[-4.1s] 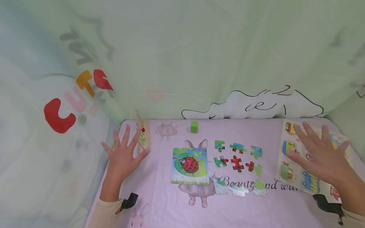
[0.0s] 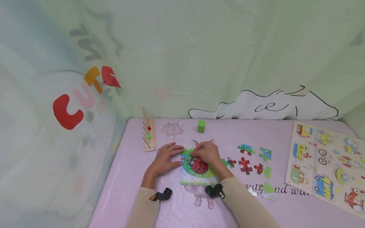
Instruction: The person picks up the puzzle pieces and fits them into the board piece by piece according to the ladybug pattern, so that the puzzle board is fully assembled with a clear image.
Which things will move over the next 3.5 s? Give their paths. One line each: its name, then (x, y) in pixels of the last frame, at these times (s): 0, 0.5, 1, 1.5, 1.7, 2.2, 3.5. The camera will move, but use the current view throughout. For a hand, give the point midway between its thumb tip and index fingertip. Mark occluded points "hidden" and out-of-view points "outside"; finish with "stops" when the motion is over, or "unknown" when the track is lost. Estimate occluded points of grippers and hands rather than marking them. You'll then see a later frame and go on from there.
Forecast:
right hand: (201, 153) (201, 153) (201, 153) (200, 155) (199, 155) (200, 156) (223, 148)

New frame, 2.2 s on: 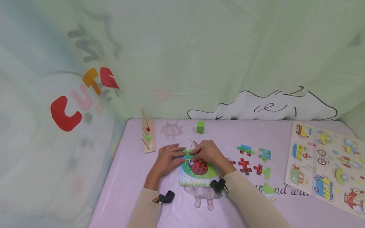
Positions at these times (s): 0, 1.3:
right hand: (199, 157) (223, 149)

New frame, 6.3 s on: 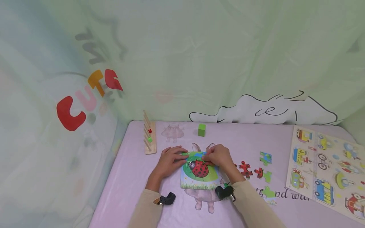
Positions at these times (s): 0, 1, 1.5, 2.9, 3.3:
right hand: (213, 158) (213, 158) (213, 158) (213, 157) (231, 152)

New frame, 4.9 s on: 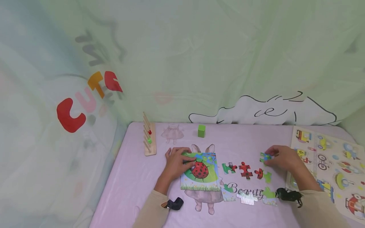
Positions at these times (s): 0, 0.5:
right hand: (273, 158) (266, 153)

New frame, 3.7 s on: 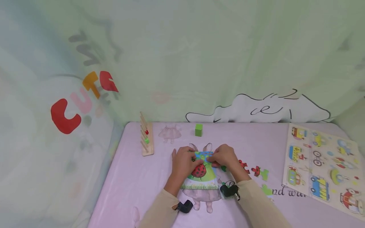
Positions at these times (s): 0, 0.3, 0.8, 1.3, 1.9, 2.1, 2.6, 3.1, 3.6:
left hand: (207, 161) (211, 158) (211, 158) (211, 158) (209, 158) (202, 158) (196, 162) stops
right hand: (219, 159) (219, 159) (219, 159) (220, 159) (220, 160) (220, 160) (220, 161) (220, 161) (231, 160)

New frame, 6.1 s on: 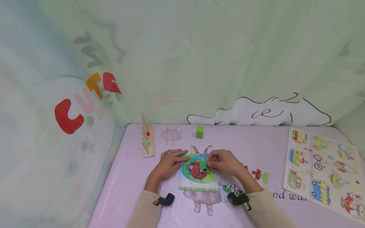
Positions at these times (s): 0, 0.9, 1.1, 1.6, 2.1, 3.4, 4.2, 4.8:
green edge puzzle piece with red tab: (205, 166) (191, 166) stops
left hand: (195, 160) (196, 159) (196, 158) (196, 158) (197, 159) (195, 167) stops
right hand: (217, 163) (204, 165) (203, 166) (204, 166) (205, 166) (200, 168) (200, 168) (201, 164)

